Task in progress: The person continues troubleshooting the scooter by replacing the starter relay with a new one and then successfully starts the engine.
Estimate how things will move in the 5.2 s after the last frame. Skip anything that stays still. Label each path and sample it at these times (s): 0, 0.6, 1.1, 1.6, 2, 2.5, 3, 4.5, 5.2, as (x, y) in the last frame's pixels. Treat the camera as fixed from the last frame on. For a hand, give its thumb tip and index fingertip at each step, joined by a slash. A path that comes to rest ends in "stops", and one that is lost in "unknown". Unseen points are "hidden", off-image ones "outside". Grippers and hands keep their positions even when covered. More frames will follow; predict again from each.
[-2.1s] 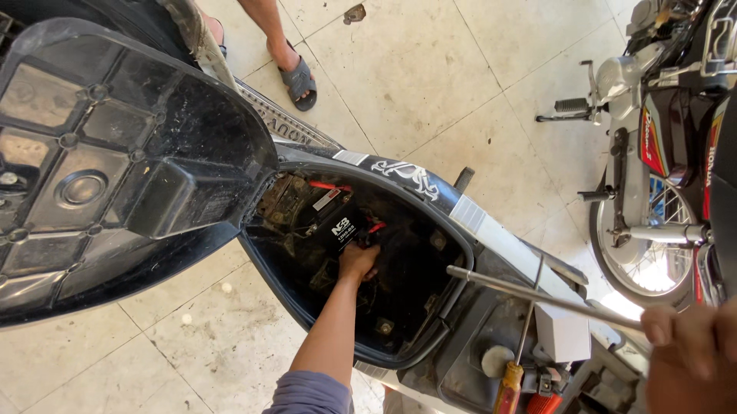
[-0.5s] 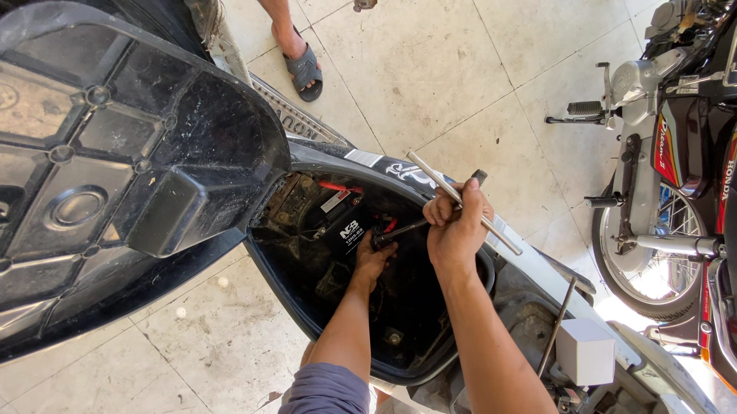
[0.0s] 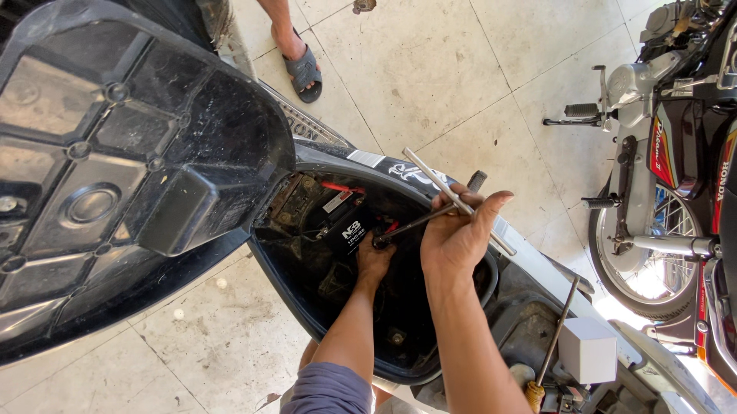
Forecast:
left hand: (399, 247)/(390, 237) (396, 250)/(388, 242) (397, 259)/(395, 245) (406, 250)/(393, 240) (407, 257)/(395, 241) (407, 252)/(398, 238) (413, 254)/(401, 238) (405, 255)/(397, 244) (405, 254)/(396, 244)
right hand: (503, 201)/(462, 204) (456, 175)/(451, 210) (414, 209)/(394, 194) (456, 185)/(433, 183) (411, 212)/(427, 196) (410, 208)/(420, 188) (424, 200)/(429, 186) (448, 201)/(441, 193) (442, 201)/(462, 176)

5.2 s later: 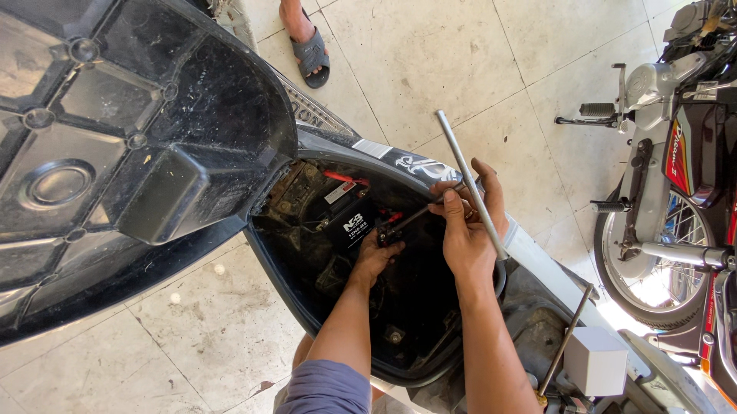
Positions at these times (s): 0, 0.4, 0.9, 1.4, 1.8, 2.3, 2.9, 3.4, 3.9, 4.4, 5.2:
metal T-handle socket wrench: (436, 204) (439, 206) (440, 202) (448, 218) (438, 203) (411, 200) (425, 209) (415, 202) (425, 202) (424, 208) (443, 207)
left hand: (406, 250)/(398, 239) (410, 246)/(400, 237) (405, 247)/(399, 238) (409, 254)/(403, 245) (406, 248)/(399, 239) (408, 249)/(396, 236) (407, 249)/(398, 238) (407, 251)/(398, 240) (405, 247)/(395, 235) (409, 253)/(393, 231) (407, 267)/(392, 261)
right hand: (451, 196)/(474, 170) (483, 204)/(458, 184) (485, 192)/(465, 180) (444, 193)/(442, 182) (462, 204)/(473, 160) (400, 199)/(416, 183) (416, 203)/(420, 183) (409, 210)/(416, 188) (407, 208)/(418, 194) (424, 204)/(422, 199) (451, 203)/(448, 207)

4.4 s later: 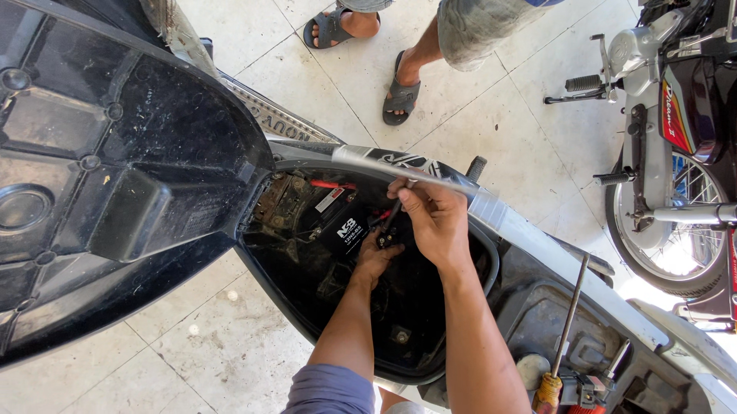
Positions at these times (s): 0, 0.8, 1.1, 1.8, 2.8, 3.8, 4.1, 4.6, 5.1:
metal T-handle socket wrench: (402, 197) (421, 193) (432, 193) outside hidden hidden outside outside outside
old black starter relay: (385, 240) (382, 249) (377, 293) outside hidden hidden hidden hidden hidden
left hand: (409, 250)/(391, 230) (408, 265)/(394, 261) (393, 319)/(388, 291) outside outside/(479, 410) (322, 310)/(325, 300) (324, 297)/(326, 286) (309, 278)/(313, 271) (328, 263)/(382, 193)
right hand: (402, 193)/(398, 188) (429, 188)/(426, 193) (438, 187)/(438, 206) outside unknown

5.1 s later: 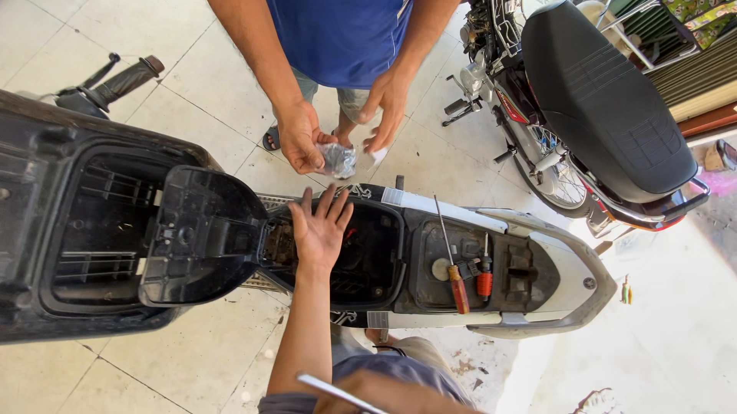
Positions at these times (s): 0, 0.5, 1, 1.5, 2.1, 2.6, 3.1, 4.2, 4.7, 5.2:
metal T-handle socket wrench: (340, 394) outside outside outside outside outside outside outside (433, 288) hidden
new black starter relay: (336, 160) (336, 160) (336, 160) (336, 160) (336, 160) (318, 148) (349, 180) (323, 265) (335, 266) (332, 251)
left hand: (290, 208)/(312, 193) (322, 169)/(336, 163) (316, 217)/(327, 222) (300, 235)/(311, 240) (280, 236)/(291, 239) (291, 240)/(295, 243) (288, 252)/(291, 253) (334, 276)/(327, 264) (343, 280)/(341, 268) (338, 265)/(339, 252)
right hand: outside (400, 242)/(395, 233) (391, 248)/(386, 244) (360, 251)/(356, 248) (344, 178)/(338, 166) (322, 162)/(315, 142) (354, 199)/(355, 166) unknown

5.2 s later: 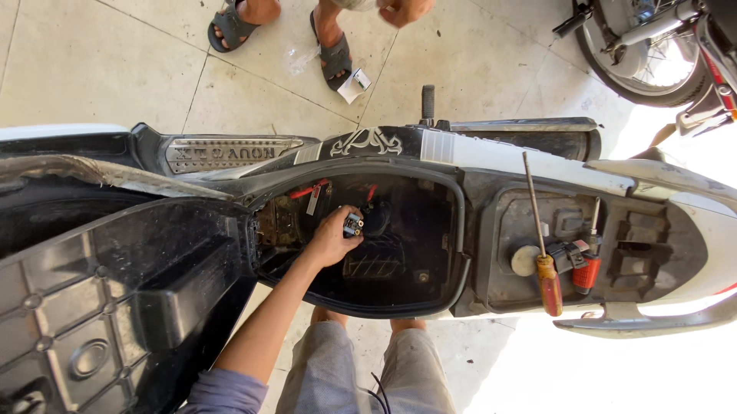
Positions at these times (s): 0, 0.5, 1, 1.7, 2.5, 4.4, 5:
new black starter relay: (352, 225) (341, 241) (364, 235) (363, 212) (348, 213) (354, 208) (348, 216)
left hand: (363, 244)/(362, 225) (359, 254)/(344, 240) (383, 232)/(361, 235) (389, 213)/(368, 220) (375, 207)/(359, 210) (371, 212)/(365, 208) (370, 216)/(363, 212)
right hand: (380, 312)/(399, 281) (390, 270)/(387, 250) (371, 205)/(363, 194) (363, 200)/(360, 196) (360, 205)/(359, 203) (522, 278)/(507, 288) (428, 120)/(407, 118)

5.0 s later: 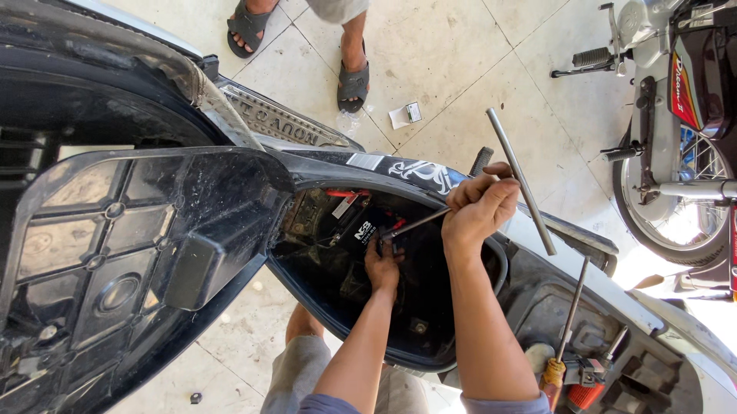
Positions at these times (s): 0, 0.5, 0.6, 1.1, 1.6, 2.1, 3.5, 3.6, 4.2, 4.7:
metal T-handle socket wrench: (463, 205) (434, 203) (434, 203) (429, 195) (445, 209) (480, 248) (470, 275) (466, 284) (398, 236) (390, 230)
new black starter relay: (383, 239) (390, 239) (390, 239) (388, 238) (388, 240) (388, 252) (372, 234) (374, 233) (369, 245) (369, 245)
left hand: (387, 245)/(380, 237) (391, 239)/(392, 229) (390, 239)/(392, 229) (387, 238)/(389, 226) (392, 242)/(395, 232) (383, 241)/(388, 245) (374, 222)/(372, 241) (375, 219)/(369, 239) (377, 224)/(382, 239) (370, 232)/(375, 244)
right hand: (518, 190)/(495, 178) (460, 193)/(432, 184) (456, 190)/(429, 181) (455, 175)/(428, 169) (479, 201)/(450, 184) (502, 254)/(496, 236) (475, 283)/(483, 286) (472, 293)/(479, 296) (392, 238)/(394, 233) (378, 236)/(379, 232)

